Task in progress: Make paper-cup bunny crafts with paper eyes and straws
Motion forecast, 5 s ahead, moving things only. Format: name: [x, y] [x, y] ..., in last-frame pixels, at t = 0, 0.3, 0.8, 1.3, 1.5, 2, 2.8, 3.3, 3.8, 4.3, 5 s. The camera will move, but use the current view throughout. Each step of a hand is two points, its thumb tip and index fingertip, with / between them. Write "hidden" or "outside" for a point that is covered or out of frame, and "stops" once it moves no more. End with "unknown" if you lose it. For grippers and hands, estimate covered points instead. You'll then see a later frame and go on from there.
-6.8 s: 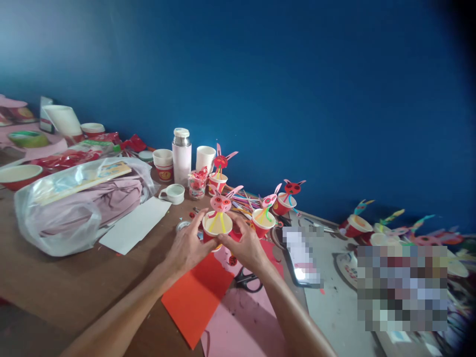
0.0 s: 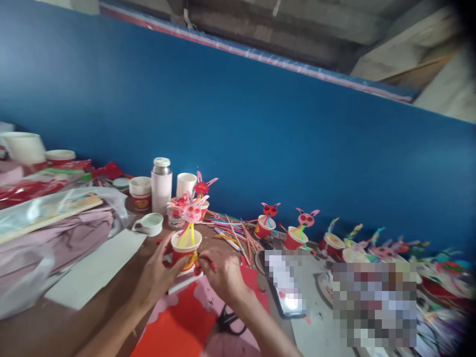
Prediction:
pink bunny cup with yellow straws: [187, 242] [187, 244] [190, 249] [209, 237] [223, 234] [231, 229] [233, 208] [232, 219] stops
left hand: [187, 253]/[176, 233] [186, 256]/[177, 233] [190, 259]/[179, 237] [180, 254]/[178, 235] [181, 257]/[183, 244] [207, 281]/[208, 285] [184, 266]/[174, 287] [180, 269]/[176, 285] [181, 269]/[174, 286] [181, 266]/[179, 283] [182, 266]/[179, 283]
right hand: [202, 259]/[198, 262] [205, 257]/[197, 256] [198, 261]/[197, 249] [220, 244]/[218, 245] [232, 239]/[231, 240] [238, 233]/[238, 235] [240, 213]/[240, 213] [238, 224]/[239, 223] [238, 223]/[238, 219] [240, 219]/[239, 218] [241, 220]/[243, 213]

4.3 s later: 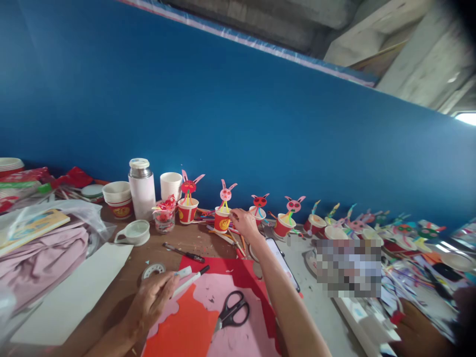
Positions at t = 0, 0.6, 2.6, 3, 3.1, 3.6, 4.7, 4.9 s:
pink bunny cup with yellow straws: [223, 213] [225, 214] [225, 215] [228, 209] [229, 210] [193, 223] stops
left hand: [177, 276]/[176, 294] [178, 276]/[177, 294] [224, 212]/[224, 208] [230, 214]/[229, 213] [229, 214]/[230, 215] [192, 230]/[194, 230] [190, 236]/[192, 225] [192, 252]/[197, 247]
right hand: [232, 215]/[230, 214] [233, 216]/[234, 208] [205, 312]/[207, 315] [204, 313]/[210, 318] [203, 314]/[212, 320] [209, 312]/[209, 319] [228, 277]/[226, 282] [243, 247]/[240, 250]

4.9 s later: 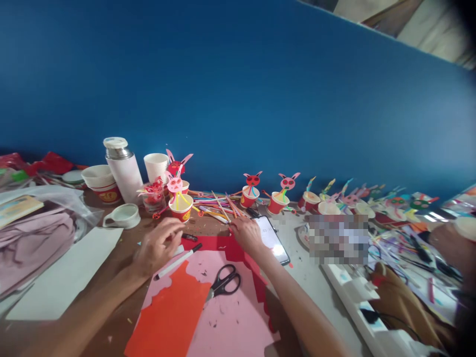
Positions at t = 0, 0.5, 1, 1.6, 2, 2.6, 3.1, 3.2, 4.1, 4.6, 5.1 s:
pale wooden stick: [222, 207] [221, 202] [210, 224] [215, 233] stops
pink straw: hidden hidden hidden hidden hidden [202, 247] [193, 251] [193, 251] [206, 249] [200, 249] [184, 265]
left hand: [180, 233]/[185, 228] [184, 249]/[192, 249] [188, 257]/[196, 256] [209, 281]/[209, 285] [208, 282]/[208, 289] [199, 250]/[200, 255] [196, 241]/[191, 254] [196, 240]/[193, 252] [205, 265]/[201, 279] [202, 269]/[203, 276] [188, 259]/[188, 267]
right hand: [234, 225]/[232, 228] [234, 224]/[234, 222] [235, 240]/[232, 241] [224, 209]/[226, 205] [224, 209]/[225, 207] [216, 263]/[216, 263] [208, 273]/[210, 285] [207, 274]/[210, 284] [208, 271]/[205, 285] [204, 272]/[204, 287] [214, 246]/[213, 250]

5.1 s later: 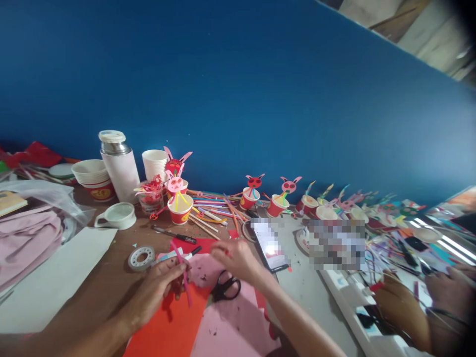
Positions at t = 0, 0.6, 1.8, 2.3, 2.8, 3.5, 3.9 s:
pink straw: [184, 271] [194, 267] [195, 269] [194, 268] [194, 268] [199, 260] [208, 252]
bunch of orange straws: [235, 216] hidden hidden hidden [229, 220] [239, 257] [244, 262]
left hand: [189, 265]/[188, 273] [199, 265]/[198, 272] [200, 267]/[199, 275] [200, 266]/[200, 275] [202, 268]/[200, 272] [207, 264]/[206, 266] [217, 249]/[215, 249]
right hand: [215, 250]/[214, 255] [229, 210]/[232, 206] [236, 225]/[229, 226] [231, 220]/[229, 220] [234, 223]/[231, 223] [237, 267]/[236, 265] [243, 267]/[240, 269]

